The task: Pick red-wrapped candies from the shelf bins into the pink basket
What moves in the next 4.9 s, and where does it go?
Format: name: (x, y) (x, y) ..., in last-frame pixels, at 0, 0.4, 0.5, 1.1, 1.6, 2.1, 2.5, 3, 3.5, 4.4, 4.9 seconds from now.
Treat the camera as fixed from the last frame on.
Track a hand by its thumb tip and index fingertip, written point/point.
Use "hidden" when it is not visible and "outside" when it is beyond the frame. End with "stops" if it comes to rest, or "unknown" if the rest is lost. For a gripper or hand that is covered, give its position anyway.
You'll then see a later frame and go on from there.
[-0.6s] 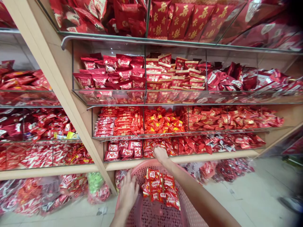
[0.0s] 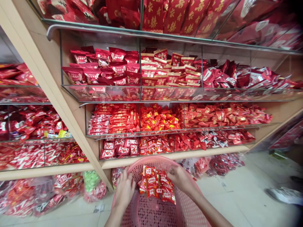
pink plastic basket: (157, 199) (158, 199) (158, 199) (159, 200) (159, 199) (158, 198) (159, 193) (156, 188) (157, 189) (158, 190) (158, 191)
right hand: (168, 172)/(170, 177) (174, 180)/(171, 181) (175, 180)/(172, 180) (162, 183)/(161, 184) (172, 189)/(170, 178) (168, 180)/(168, 179) (156, 138)/(158, 134) unknown

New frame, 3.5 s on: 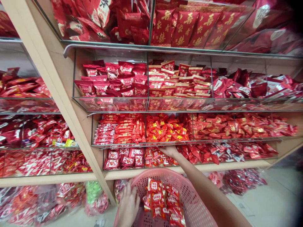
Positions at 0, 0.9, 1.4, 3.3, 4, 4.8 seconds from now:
pink plastic basket: (164, 207) (165, 209) (165, 211) (165, 211) (167, 215) (168, 218)
red candy packet with white label: hidden hidden hidden (164, 155) (163, 180) (175, 181)
right hand: (159, 148)/(160, 143) (162, 159)/(158, 152) (167, 153)/(163, 150) (163, 160)/(167, 159) (163, 186)/(161, 179) (172, 182)/(171, 179)

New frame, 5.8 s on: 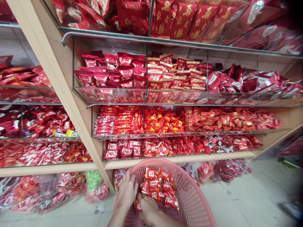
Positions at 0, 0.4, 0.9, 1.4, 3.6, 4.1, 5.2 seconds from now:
red candy packet with white label: hidden hidden hidden hidden (148, 187) (140, 197) (140, 197)
right hand: (146, 216)/(139, 197) (145, 211)/(140, 200) outside/(138, 218) (141, 218)/(138, 213) (149, 193)/(148, 189) (139, 204)/(138, 197) (142, 201)/(142, 193)

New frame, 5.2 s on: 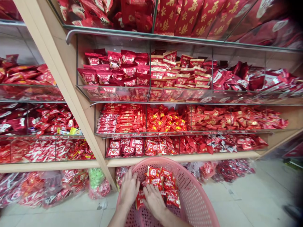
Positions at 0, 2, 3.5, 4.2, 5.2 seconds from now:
right hand: (144, 199)/(143, 190) (157, 152)/(155, 152) (145, 179)/(142, 179) (146, 171)/(144, 171) (159, 150)/(159, 145)

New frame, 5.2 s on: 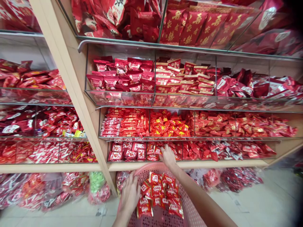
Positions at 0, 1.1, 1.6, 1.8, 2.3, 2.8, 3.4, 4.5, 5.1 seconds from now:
red candy packet with white label: (162, 152) (149, 188) (147, 188) (144, 185) stops
red candy packet with white label: hidden hidden hidden hidden hidden hidden hidden (161, 158) (157, 174)
right hand: (162, 155)/(161, 150) (154, 181)/(150, 192) (144, 175)/(147, 185) (142, 173)/(148, 185) (147, 178)/(147, 186) (149, 178)/(149, 183) (152, 171)/(153, 177) (158, 158)/(157, 159) (164, 171)/(165, 175)

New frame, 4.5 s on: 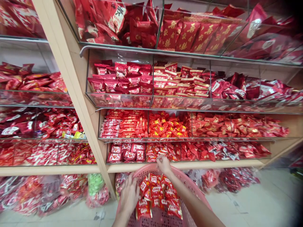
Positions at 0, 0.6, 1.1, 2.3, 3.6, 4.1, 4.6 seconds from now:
red candy packet with white label: (160, 159) (156, 175) (157, 176) (154, 178) stops
red candy packet with white label: hidden hidden hidden (163, 148) (160, 154) (164, 173) (157, 191)
right hand: (157, 159)/(156, 160) (163, 172)/(163, 176) (163, 175)/(164, 178) (160, 147)/(161, 146) (166, 155)/(166, 157) (166, 166)/(166, 169) (155, 185)/(153, 190)

